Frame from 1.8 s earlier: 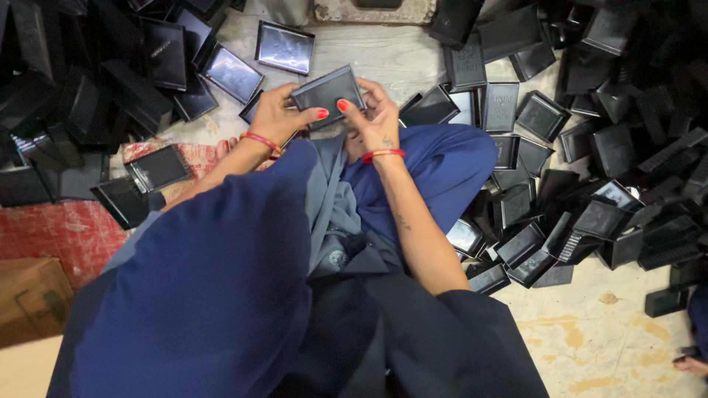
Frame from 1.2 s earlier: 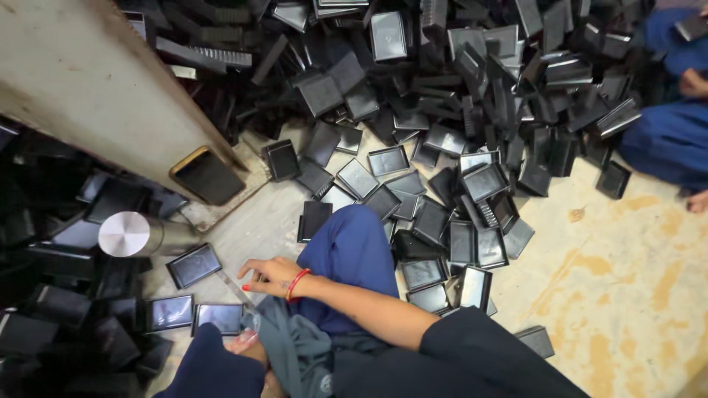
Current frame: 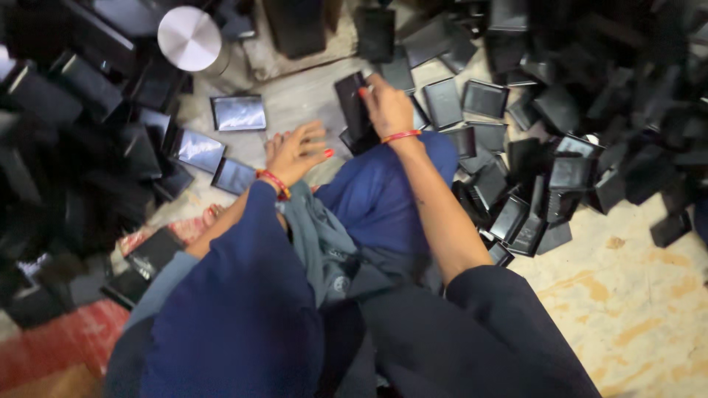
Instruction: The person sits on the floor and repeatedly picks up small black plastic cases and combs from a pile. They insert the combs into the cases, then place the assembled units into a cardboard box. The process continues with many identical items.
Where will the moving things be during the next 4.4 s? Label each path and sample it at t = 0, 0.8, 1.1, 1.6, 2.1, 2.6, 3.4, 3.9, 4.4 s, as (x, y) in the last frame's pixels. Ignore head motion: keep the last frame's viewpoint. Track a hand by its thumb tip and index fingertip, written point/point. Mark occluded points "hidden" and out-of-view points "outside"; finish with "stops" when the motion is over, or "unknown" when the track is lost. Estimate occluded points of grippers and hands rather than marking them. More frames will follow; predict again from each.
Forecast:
black plastic case: (354, 102) (286, 144) (291, 141) (292, 150) (323, 145) (319, 144) (349, 137) (325, 138) hidden
black plastic case half: hidden hidden hidden (447, 64) (333, 145) (327, 145) hidden hidden hidden
left hand: (323, 156)/(320, 124) (275, 127)/(300, 124) (247, 122)/(301, 126) (269, 130)/(302, 135) (325, 132)/(325, 109) (318, 134)/(314, 111) (332, 167)/(328, 147) (319, 159)/(313, 140) outside
right hand: (361, 93)/(367, 89) (341, 138)/(345, 119) (364, 68)/(369, 59) (437, 72)/(444, 39) (330, 130)/(325, 110) (328, 123)/(325, 98) (367, 99)/(368, 118) (338, 112)/(349, 122) (323, 123)/(321, 124)

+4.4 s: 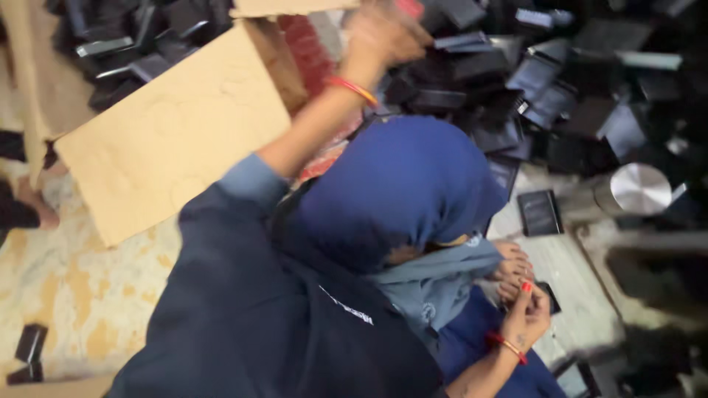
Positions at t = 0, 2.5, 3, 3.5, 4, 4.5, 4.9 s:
smartphone in tan cover: (655, 276) (655, 276) (655, 276) (657, 280) outside (496, 138) (500, 148)
right hand: (525, 285)/(522, 283) (528, 249)/(567, 263) (542, 249)/(599, 274) (590, 252)/(636, 309) (613, 304)/outside (454, 192)/(540, 168) (450, 191)/(538, 172)

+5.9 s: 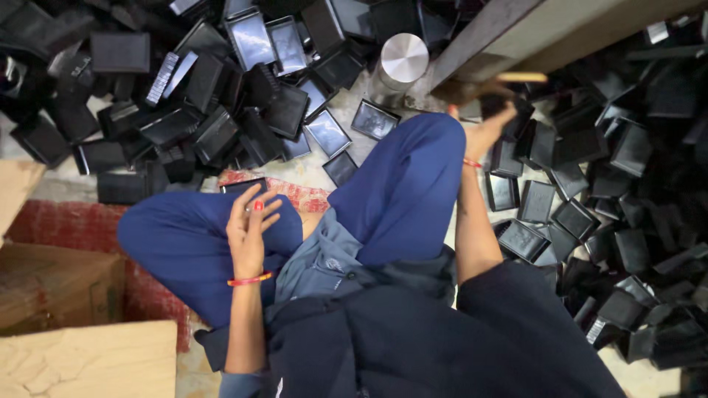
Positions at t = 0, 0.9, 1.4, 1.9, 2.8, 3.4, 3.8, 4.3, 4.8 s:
smartphone in tan cover: (492, 91) (485, 79) stops
steel water bottle: (398, 69) (398, 69) (398, 69) (398, 69) (398, 69) (456, 96) (455, 118) (467, 118) (470, 122)
black plastic case: (341, 168) (341, 168) (341, 168) (341, 163) (274, 199) (294, 190) (296, 188) stops
left hand: (257, 203)/(257, 186) (291, 210)/(291, 193) (334, 231)/(329, 202) (236, 205)/(198, 184) (257, 189)/(271, 163) (286, 175)/(301, 150) (289, 173)/(302, 150) (280, 171)/(300, 150) (286, 169)/(306, 151)
right hand: (451, 107)/(510, 100) (453, 105)/(507, 97) (352, 151)/(364, 141) (343, 174)/(347, 165) (365, 100)/(372, 74) (459, 102)/(483, 62) (451, 123)/(471, 86) (378, 136)/(384, 112) (472, 128)/(510, 96)

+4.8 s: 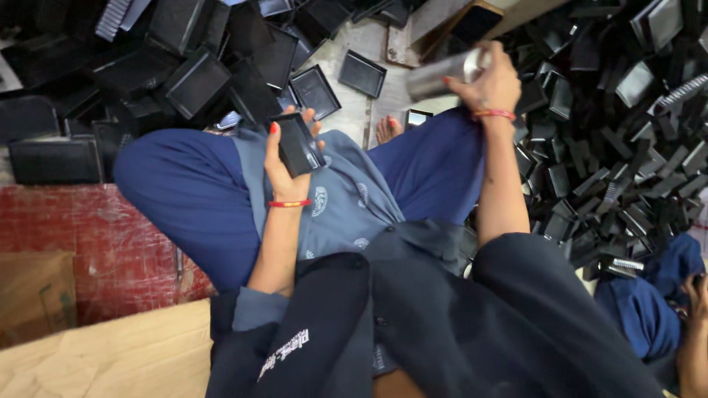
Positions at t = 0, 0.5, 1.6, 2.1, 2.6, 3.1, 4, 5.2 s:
steel water bottle: (448, 75) (474, 85) stops
black plastic case: (297, 144) (297, 140) (297, 137) (298, 138) (299, 132) (316, 145) (366, 122) (356, 153)
black plastic case half: hidden hidden hidden outside (316, 83) (311, 139) (322, 130) hidden
left hand: (272, 128)/(290, 109) (274, 125)/(289, 106) (276, 128)/(294, 109) (276, 131)/(292, 113) (269, 125)/(291, 106) (266, 134)/(273, 114) (298, 124)/(286, 102) (329, 175)/(314, 149)
right hand: (447, 82)/(480, 50) (434, 74)/(456, 42) (285, 83)/(268, 54) outside (326, 73)/(322, 42) (311, 139)/(306, 103) (333, 135)/(321, 99) (323, 136)/(339, 139)

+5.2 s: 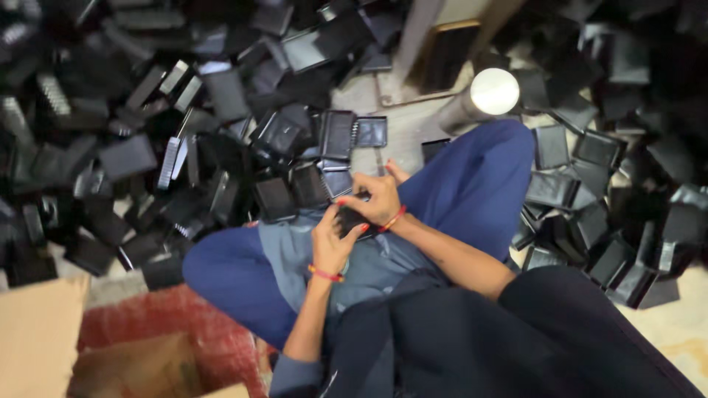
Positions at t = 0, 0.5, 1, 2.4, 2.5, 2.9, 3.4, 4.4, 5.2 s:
black plastic case: (354, 219) (326, 232) (334, 248) stops
black plastic case: (337, 135) (356, 128) (331, 199) (342, 201) (343, 199) (347, 200) (341, 209) (351, 247) (351, 247)
black plastic case: hidden hidden hidden (332, 150) (332, 150) (332, 150) (332, 150) (335, 145) (335, 188)
black plastic case half: hidden hidden hidden (357, 139) (357, 139) (357, 139) (357, 139) hidden (352, 123)
left hand: (362, 227)/(345, 205) (317, 194)/(332, 193) (315, 197)/(334, 177) (336, 191)/(352, 181) (337, 190)/(352, 179) (342, 189)/(354, 179) (307, 197)/(327, 181) (328, 190)/(342, 173) (336, 193)/(345, 174)
right hand: (339, 198)/(358, 195) (366, 115)/(373, 104) (321, 115)/(323, 109) (355, 192)/(342, 167) (354, 193)/(340, 166) (356, 195)/(340, 169) (365, 223)/(364, 187) (359, 165)/(360, 152) (357, 135)/(356, 109)

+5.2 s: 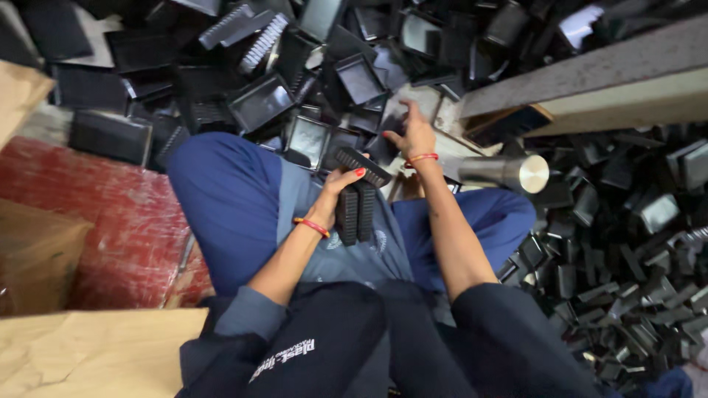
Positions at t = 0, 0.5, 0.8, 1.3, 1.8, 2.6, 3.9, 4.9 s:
black plastic case: (347, 216) (347, 216) (347, 216) (347, 216) (347, 216) (315, 209) (270, 228) hidden
black plastic case: (365, 212) (365, 212) (365, 212) (365, 212) (365, 212) (328, 198) (268, 211) hidden
black plastic case: (363, 167) (368, 183) (358, 195) (362, 190) (363, 186) (338, 176) (263, 194) hidden
black plastic case half: (395, 119) (385, 181) hidden hidden hidden hidden hidden hidden
left hand: (358, 172)/(367, 159) (362, 188)/(369, 180) (360, 205)/(362, 188) (340, 185)/(343, 185) (349, 188)/(356, 179) (283, 149)/(313, 135) (285, 231)/(274, 208) outside
right hand: (385, 131)/(402, 110) (388, 201)/(387, 180) (361, 188)/(370, 181) (386, 175)/(385, 152) (366, 178)/(361, 157) (317, 226)/(351, 177) (272, 247)/(291, 180) (299, 248)/(289, 218)

